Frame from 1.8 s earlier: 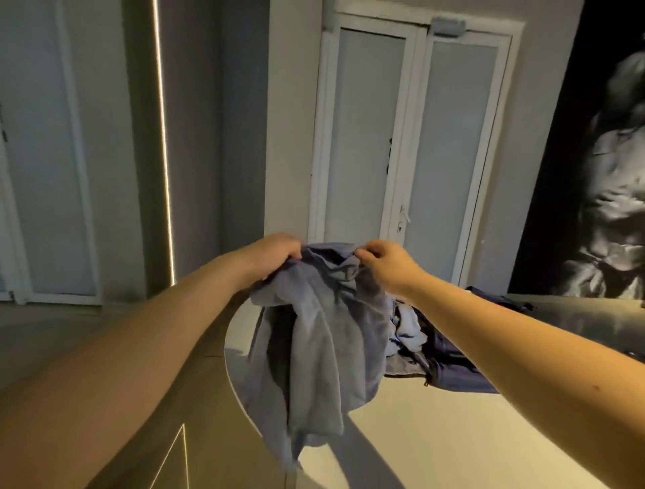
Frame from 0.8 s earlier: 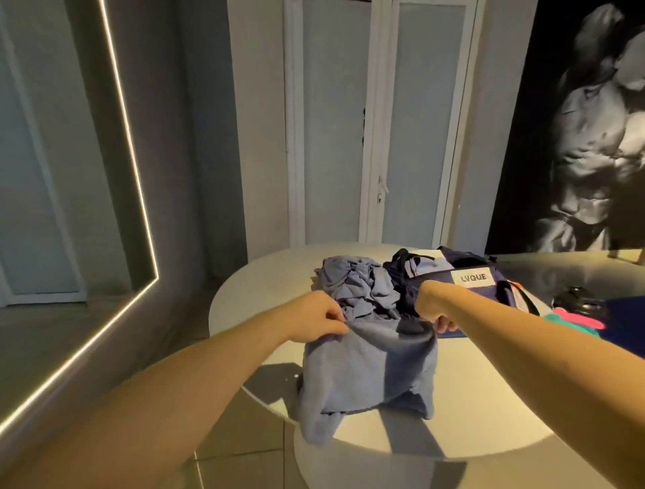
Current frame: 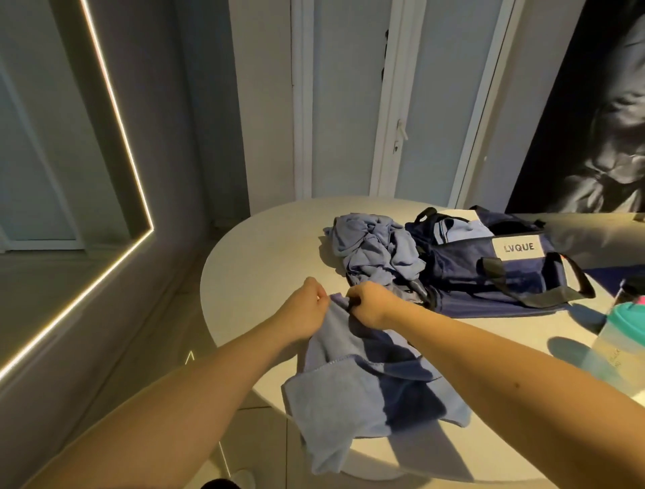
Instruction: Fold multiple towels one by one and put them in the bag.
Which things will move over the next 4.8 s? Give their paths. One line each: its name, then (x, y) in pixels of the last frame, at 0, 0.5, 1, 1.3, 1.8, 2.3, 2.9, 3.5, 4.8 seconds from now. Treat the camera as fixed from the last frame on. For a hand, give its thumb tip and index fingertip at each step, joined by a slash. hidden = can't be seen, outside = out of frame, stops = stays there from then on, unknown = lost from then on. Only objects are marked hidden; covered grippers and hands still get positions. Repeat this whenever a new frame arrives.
blue-grey towel: (363, 388) (349, 331) (347, 218) (304, 136) (325, 188) (336, 308) (347, 347) (354, 374) (360, 415)
left hand: (325, 292)/(321, 295) (281, 248)/(283, 245) outside unknown
right hand: (357, 306)/(357, 310) (435, 186)/(421, 179) outside unknown

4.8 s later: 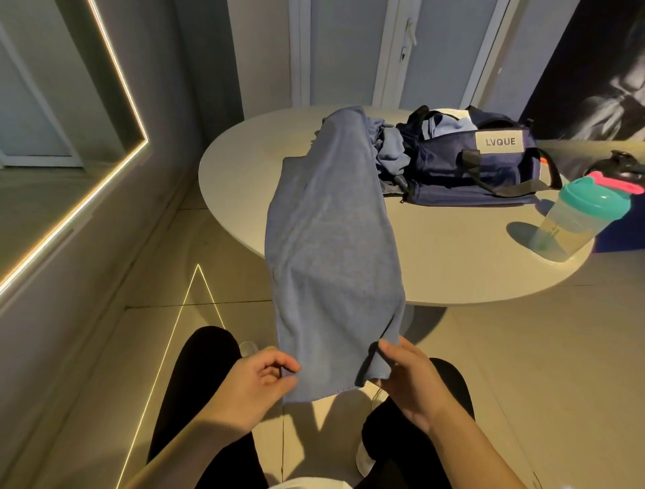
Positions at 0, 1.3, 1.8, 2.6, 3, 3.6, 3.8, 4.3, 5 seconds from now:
blue-grey towel: (333, 252) (330, 228) (322, 254) (322, 240) (323, 236) (320, 174) (319, 129) (333, 145) (345, 94)
left hand: (293, 383)/(302, 374) (246, 283)/(248, 303) (233, 240)/(236, 243) (266, 176)/(267, 175) (269, 176)/(269, 174) (234, 64)/(235, 53) outside (229, 1)/(231, 1) (242, 44)/(245, 41)
right hand: (374, 339)/(363, 334) (445, 311)/(435, 295) (414, 238)/(410, 251) (354, 162)/(356, 165) (352, 156)/(358, 162) (398, 63)/(399, 73) (427, 14)/(425, 14) (456, 4)/(452, 6) (455, 29)/(450, 41)

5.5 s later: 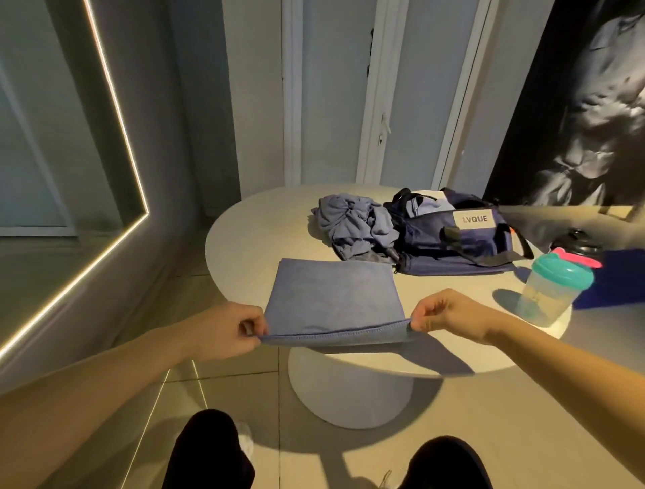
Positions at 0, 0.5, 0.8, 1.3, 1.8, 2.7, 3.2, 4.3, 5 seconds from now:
blue-grey towel: (336, 302) (335, 305) (336, 297) (332, 296) (335, 299) (365, 330) (366, 317) (342, 310) (347, 316)
left hand: (255, 341)/(259, 342) (271, 281)/(273, 282) (281, 258)/(282, 260) (306, 274)/(304, 266) (314, 294)/(309, 275) (350, 396)/(370, 362) (355, 341)/(359, 336) (318, 298)/(312, 298) (327, 310)/(313, 313)
right hand: (411, 325)/(411, 330) (400, 284)/(400, 292) (391, 266)/(393, 274) (361, 285)/(365, 275) (361, 285)/(361, 275) (411, 351)/(417, 324) (416, 351)/(400, 340) (335, 303)/(350, 292) (377, 309)/(387, 314)

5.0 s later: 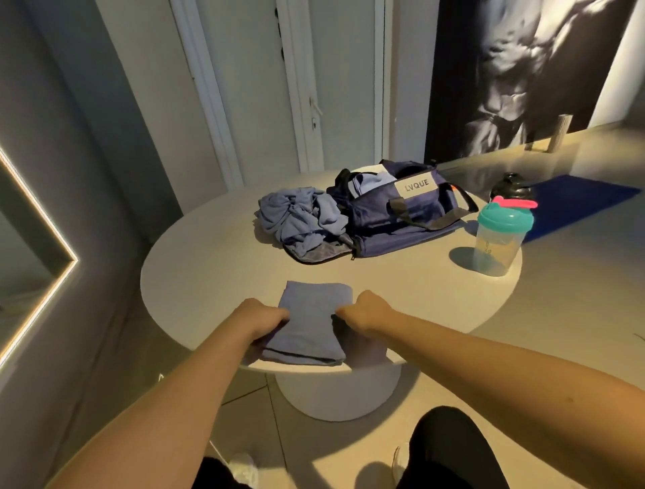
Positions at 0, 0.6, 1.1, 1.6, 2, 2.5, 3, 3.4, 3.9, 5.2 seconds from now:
blue-grey towel: (309, 323) (341, 275) (380, 190) (410, 130) (400, 142) (392, 145) (405, 151) (404, 153) (406, 158) (407, 167)
navy duffel bag: (401, 210) (401, 210) (401, 210) (399, 219) (394, 223) (394, 230) (392, 242) (395, 243) (403, 247) (396, 236)
left hand: (288, 322)/(273, 329) (322, 267)/(301, 264) (354, 170)/(363, 172) (401, 181)/(395, 182) (401, 191)/(399, 190) (401, 195)/(405, 191) (382, 186)/(386, 185) (393, 176)/(384, 177) (388, 168)/(387, 167) (417, 201)/(394, 205)
right hand: (338, 307)/(351, 307) (356, 269)/(368, 262) (370, 179)/(377, 194) (419, 145)/(423, 141) (408, 156)/(412, 152) (395, 165)/(401, 163) (415, 178)/(419, 171) (419, 183)/(420, 174) (415, 188)/(418, 182) (431, 204)/(427, 202)

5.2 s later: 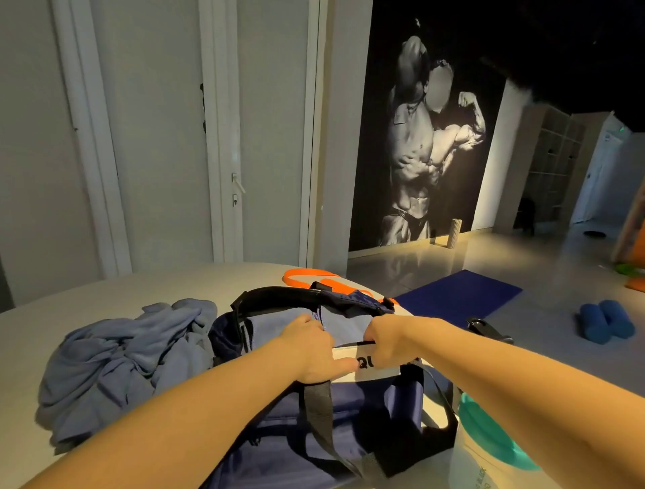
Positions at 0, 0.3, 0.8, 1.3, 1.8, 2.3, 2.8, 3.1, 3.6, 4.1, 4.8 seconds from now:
blue-grey towel: (346, 326) (301, 332) (301, 332) (301, 332) hidden hidden hidden hidden hidden hidden hidden
blue-grey towel: (121, 358) (121, 358) (121, 358) (85, 375) outside hidden hidden hidden hidden hidden hidden
navy duffel bag: (322, 393) (322, 389) (321, 388) (312, 384) stops
left hand: (356, 359)/(321, 353) (358, 352)/(347, 344) (289, 336)/(292, 320) outside outside unknown
right hand: (377, 361)/(368, 351) (371, 343)/(363, 335) (326, 313)/(305, 301) (97, 364)/(101, 350) (58, 260)/(55, 266) unknown

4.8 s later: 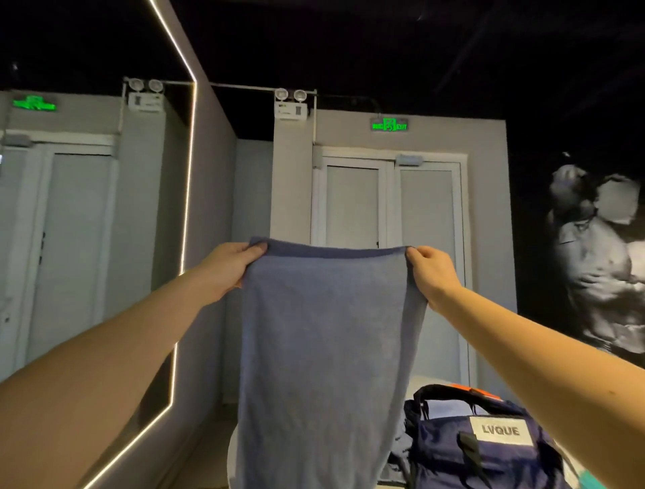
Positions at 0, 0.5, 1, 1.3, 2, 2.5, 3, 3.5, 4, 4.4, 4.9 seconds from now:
blue-grey towel: (324, 363) (322, 387) (299, 450) (298, 473) outside outside outside outside outside outside outside
left hand: (267, 245)/(271, 256) (260, 278)/(251, 283) (259, 361)/(256, 366) (263, 387)/(265, 393) (285, 471)/(288, 469) outside outside outside outside outside (232, 442)/(240, 439)
right hand: (413, 250)/(407, 269) (373, 273)/(375, 281) (335, 359)/(333, 363) (328, 386)/(328, 386) (324, 466)/(319, 462) outside outside outside outside outside (330, 425)/(328, 431)

